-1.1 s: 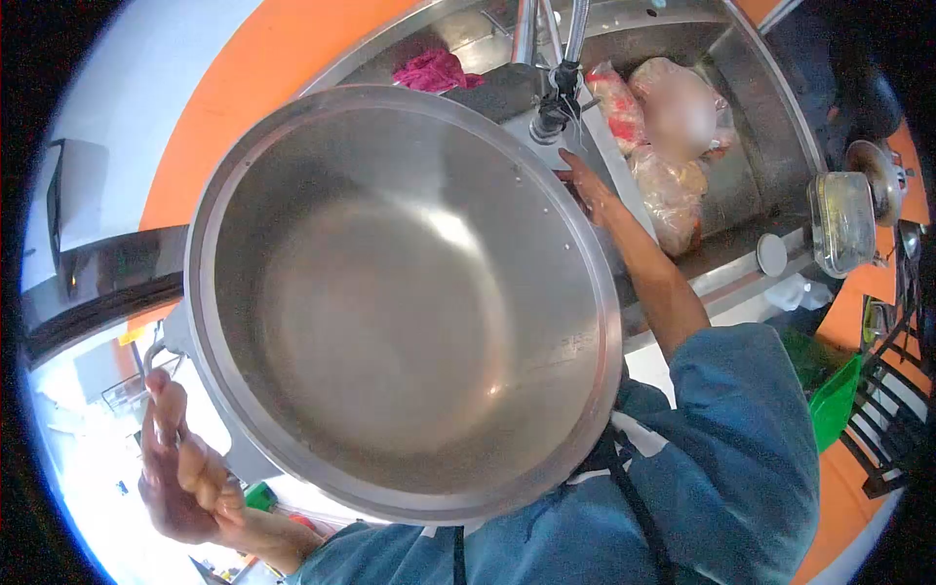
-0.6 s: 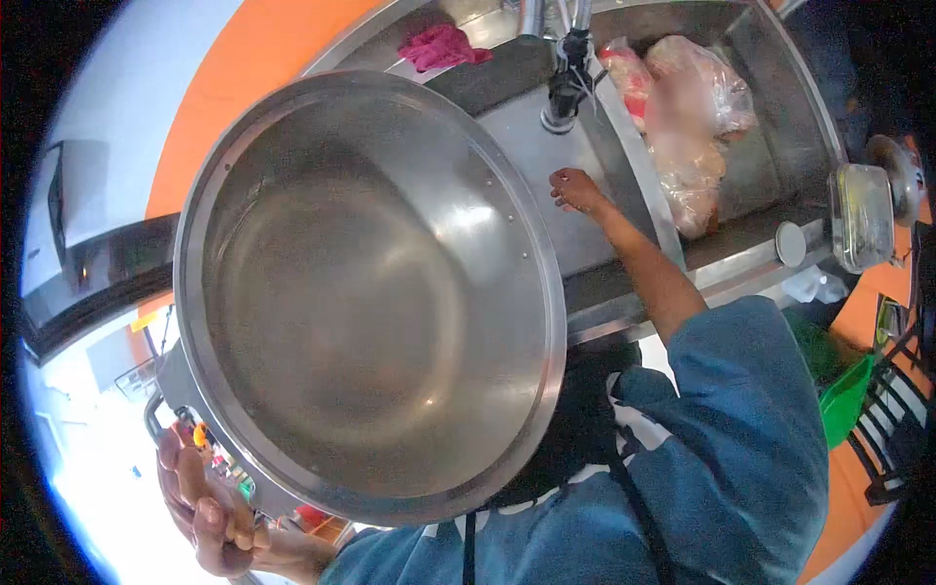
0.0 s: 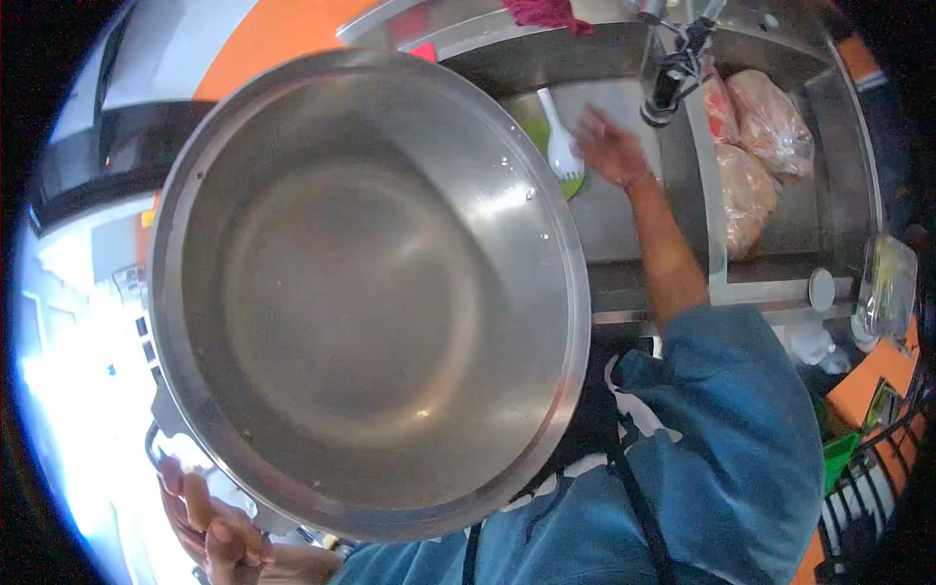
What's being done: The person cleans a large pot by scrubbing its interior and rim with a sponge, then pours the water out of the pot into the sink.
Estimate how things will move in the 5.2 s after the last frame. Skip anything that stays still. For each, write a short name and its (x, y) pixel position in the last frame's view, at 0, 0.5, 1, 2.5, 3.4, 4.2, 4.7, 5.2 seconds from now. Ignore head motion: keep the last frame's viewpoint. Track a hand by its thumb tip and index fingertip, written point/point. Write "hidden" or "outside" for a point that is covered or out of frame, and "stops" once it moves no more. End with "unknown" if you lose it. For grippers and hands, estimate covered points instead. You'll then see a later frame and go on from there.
large steel pot: (369, 292) (346, 327) (385, 271) (510, 156) (539, 144) (538, 141) (535, 145) (525, 149)
left hand: (196, 510)/(160, 455) (209, 509)/(179, 453) (197, 432)/(180, 375) (343, 160)/(337, 159) (417, 161)/(399, 178) (417, 160)/(391, 163) (406, 167)/(396, 159) (399, 182)/(395, 167)
right hand: (597, 121)/(576, 121) (500, 167)/(479, 187) (597, 123)/(602, 140) (708, 142)/(711, 154) (699, 115)/(713, 122) outside (667, 14)/(639, 12) (667, 24)/(644, 25)

